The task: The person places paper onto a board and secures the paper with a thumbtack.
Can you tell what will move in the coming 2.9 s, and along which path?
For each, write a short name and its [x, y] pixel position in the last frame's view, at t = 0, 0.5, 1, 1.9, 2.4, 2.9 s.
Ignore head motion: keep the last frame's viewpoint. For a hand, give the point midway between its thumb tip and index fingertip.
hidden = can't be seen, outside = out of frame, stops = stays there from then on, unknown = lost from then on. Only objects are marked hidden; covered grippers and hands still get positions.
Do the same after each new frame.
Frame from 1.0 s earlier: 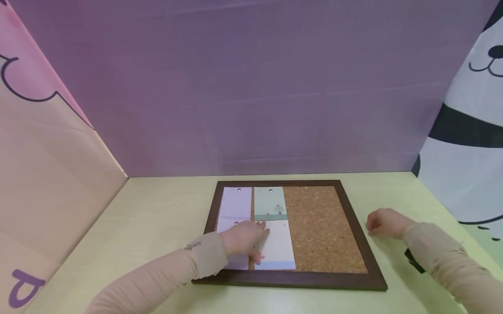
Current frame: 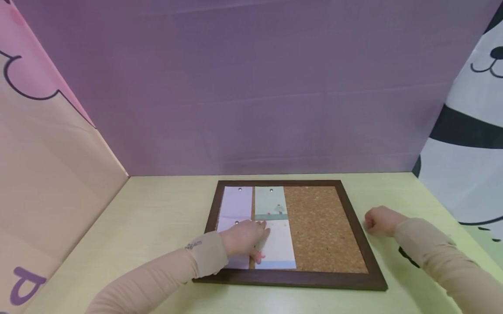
right hand: [372, 230] [371, 228] [370, 228] [371, 217] [365, 205] [353, 202]

